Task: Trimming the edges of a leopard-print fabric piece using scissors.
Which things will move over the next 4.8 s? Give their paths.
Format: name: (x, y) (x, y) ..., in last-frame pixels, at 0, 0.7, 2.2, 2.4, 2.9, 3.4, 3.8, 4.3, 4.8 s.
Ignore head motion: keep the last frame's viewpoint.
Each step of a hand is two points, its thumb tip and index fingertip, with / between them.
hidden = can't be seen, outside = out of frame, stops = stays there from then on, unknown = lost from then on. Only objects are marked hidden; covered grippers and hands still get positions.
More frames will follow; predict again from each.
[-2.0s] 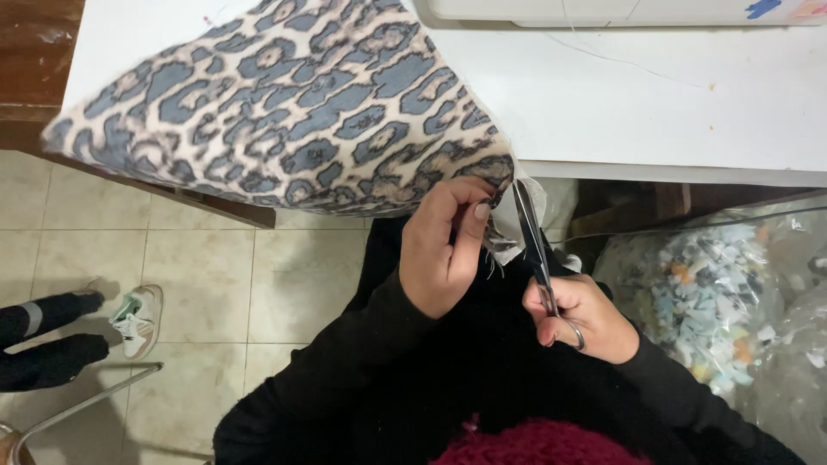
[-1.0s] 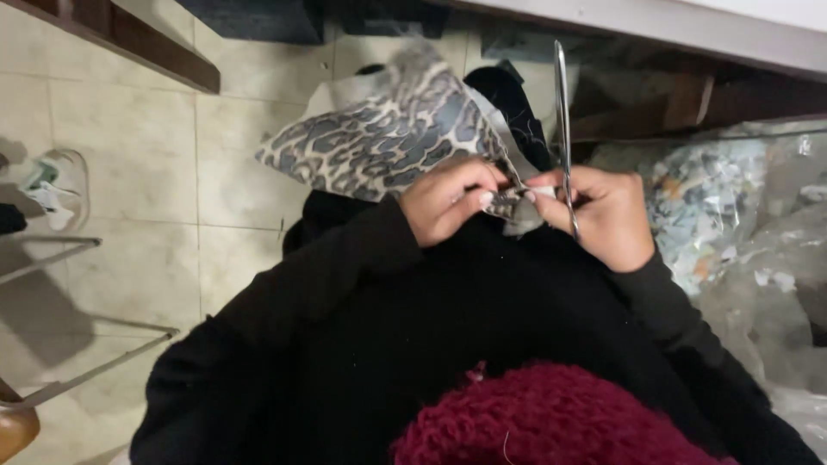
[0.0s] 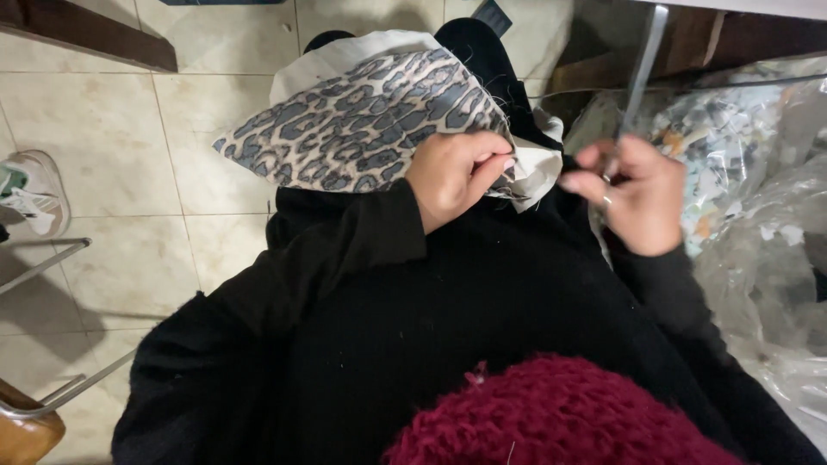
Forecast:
leopard-print fabric piece with white backing: (375, 123) (376, 126) (386, 117) (386, 122) (383, 124) (384, 123) (383, 125) (382, 122) (391, 126)
metal scissors: (629, 119) (580, 219) (588, 116) (582, 128) (644, 129) (582, 219) (581, 217) (583, 216) (568, 124)
left hand: (511, 160)/(510, 155) (510, 157)/(513, 149) (489, 173)/(494, 171) (508, 182)/(498, 167) (510, 162)/(513, 157) (508, 158)/(516, 154) (511, 159)/(518, 154) (507, 157)/(515, 149) (506, 167)/(514, 166)
right hand: (572, 176)/(588, 155) (597, 289)/(605, 263) (552, 156)/(559, 150) (546, 173)/(552, 163) (579, 184)/(610, 172) (599, 283)/(617, 266) (599, 276)/(614, 264) (600, 267)/(606, 264) (538, 172)/(546, 140)

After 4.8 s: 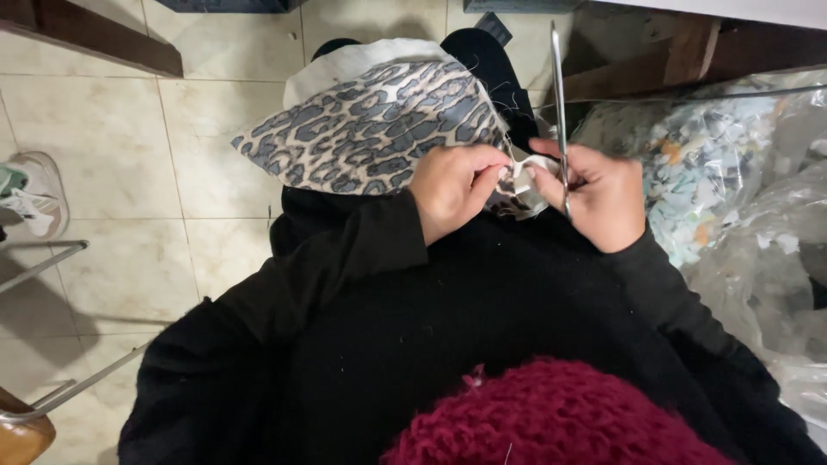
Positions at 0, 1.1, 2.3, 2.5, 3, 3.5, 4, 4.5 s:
metal scissors: (562, 127) (597, 130) (564, 212) (567, 215) (569, 127) (545, 116) (523, 133) (591, 118)
left hand: (501, 169)/(510, 168) (515, 162)/(511, 161) (501, 162)/(504, 152) (500, 163)/(504, 154) (498, 171)/(503, 161) (492, 173)/(499, 170) (510, 187)/(497, 167) (503, 163)/(504, 155)
right hand: (533, 174)/(541, 142) (567, 164)/(575, 157) (580, 264)/(595, 260) (581, 263)/(597, 261) (542, 174)/(560, 127) (528, 160)/(535, 150) (520, 174)/(530, 163) (561, 166)/(587, 161)

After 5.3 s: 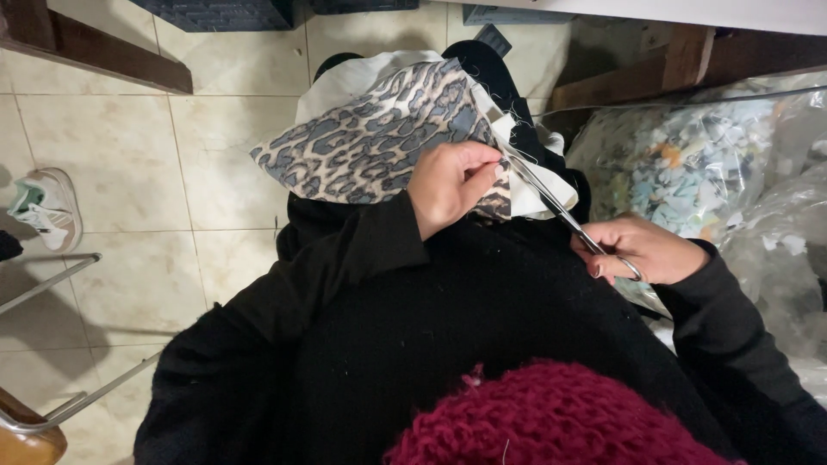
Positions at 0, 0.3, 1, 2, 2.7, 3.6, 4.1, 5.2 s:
metal scissors: (566, 216) (569, 217) (546, 138) (511, 157) (572, 220) (572, 216) (519, 133) (513, 151)
right hand: (587, 272)/(598, 267) (586, 267)/(600, 266) (534, 184)/(549, 145) (521, 186)/(536, 181) (591, 279)/(610, 271) (585, 267)/(605, 265) (520, 171)/(530, 136) (523, 182)/(539, 176)

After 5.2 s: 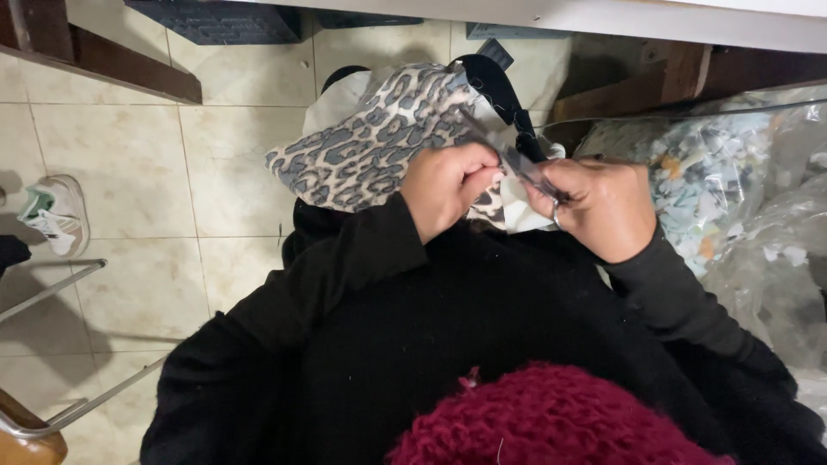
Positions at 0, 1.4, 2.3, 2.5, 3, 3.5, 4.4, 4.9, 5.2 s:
leopard-print fabric piece with white backing: (392, 139) (391, 146) (392, 150) (391, 142) (390, 141) (391, 150) (391, 151) (394, 156) (385, 143)
metal scissors: (514, 160) (566, 228) (504, 143) (506, 139) (502, 163) (564, 232) (567, 226) (509, 147) (520, 129)
left hand: (500, 175)/(498, 170) (493, 173)/(494, 167) (485, 179)/(489, 174) (472, 180)/(476, 177) (491, 180)/(491, 173) (488, 176)/(490, 167) (492, 180)/(493, 171) (492, 186)/(497, 182) (468, 184)/(470, 184)
right hand: (523, 190)/(539, 185) (575, 274)/(594, 273) (507, 176)/(520, 170) (512, 165)/(530, 168) (518, 192)/(527, 179) (584, 288)/(598, 278) (575, 274)/(589, 271) (509, 184)/(517, 172) (524, 162)/(529, 156)

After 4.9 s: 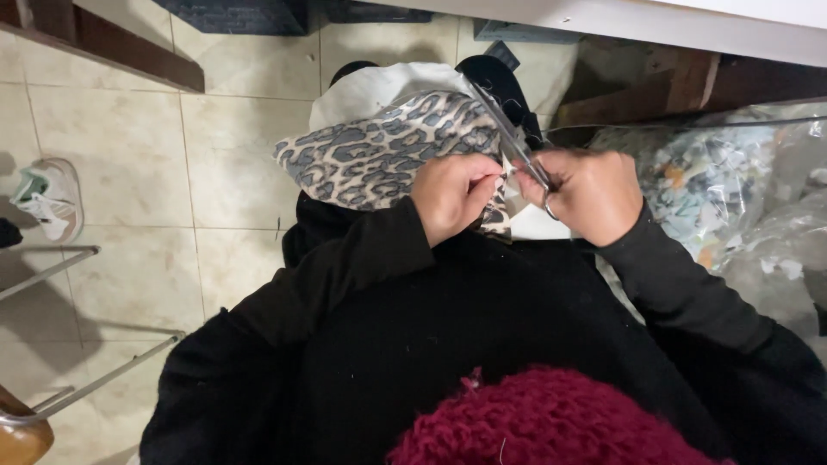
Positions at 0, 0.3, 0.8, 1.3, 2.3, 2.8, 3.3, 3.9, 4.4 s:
leopard-print fabric piece with white backing: (398, 150) (389, 136) (395, 133) (397, 147) (398, 145) (399, 144) (389, 136) (389, 136) (398, 145)
metal scissors: (514, 142) (526, 125) (504, 160) (596, 201) (571, 220) (600, 171) (522, 116) (489, 167) (591, 187)
left hand: (497, 182)/(502, 177) (472, 179)/(474, 180) (501, 177)/(491, 174) (493, 158)/(491, 151) (496, 165)/(495, 161) (494, 167)/(496, 164) (477, 170)/(482, 168) (478, 179)/(483, 164) (493, 150)/(493, 145)
right hand: (514, 180)/(522, 168) (530, 158)/(535, 152) (527, 187)/(533, 176) (593, 264)/(594, 243) (575, 270)/(588, 265) (576, 242)/(567, 207) (516, 151)/(533, 150) (511, 193)/(519, 171) (577, 245)/(591, 209)

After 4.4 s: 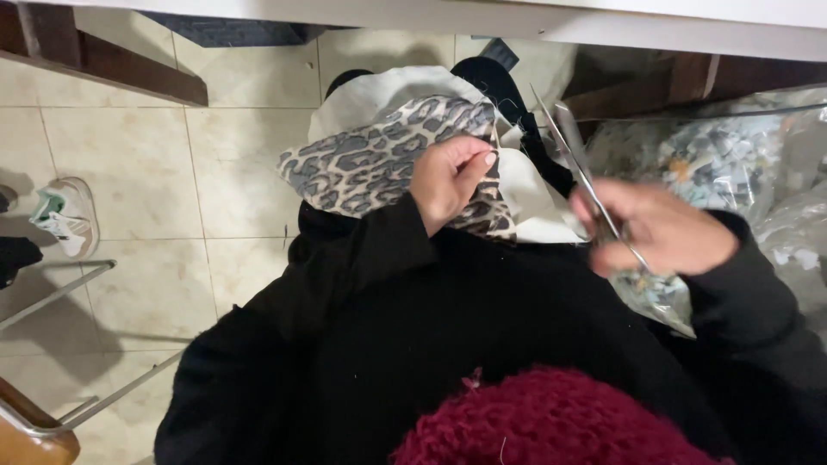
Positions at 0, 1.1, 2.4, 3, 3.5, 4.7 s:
metal scissors: (589, 191) (568, 217) (571, 216) (571, 218) (507, 151) (499, 164)
left hand: (492, 158)/(491, 153) (488, 164)/(488, 159) (491, 167)/(490, 161) (489, 167)/(490, 165) (485, 177)/(487, 172) (487, 181)/(486, 168)
right hand: (578, 249)/(590, 213) (573, 268)/(592, 250) (587, 269)/(604, 253) (579, 271)/(603, 255) (512, 178)/(523, 160) (508, 187)/(515, 173)

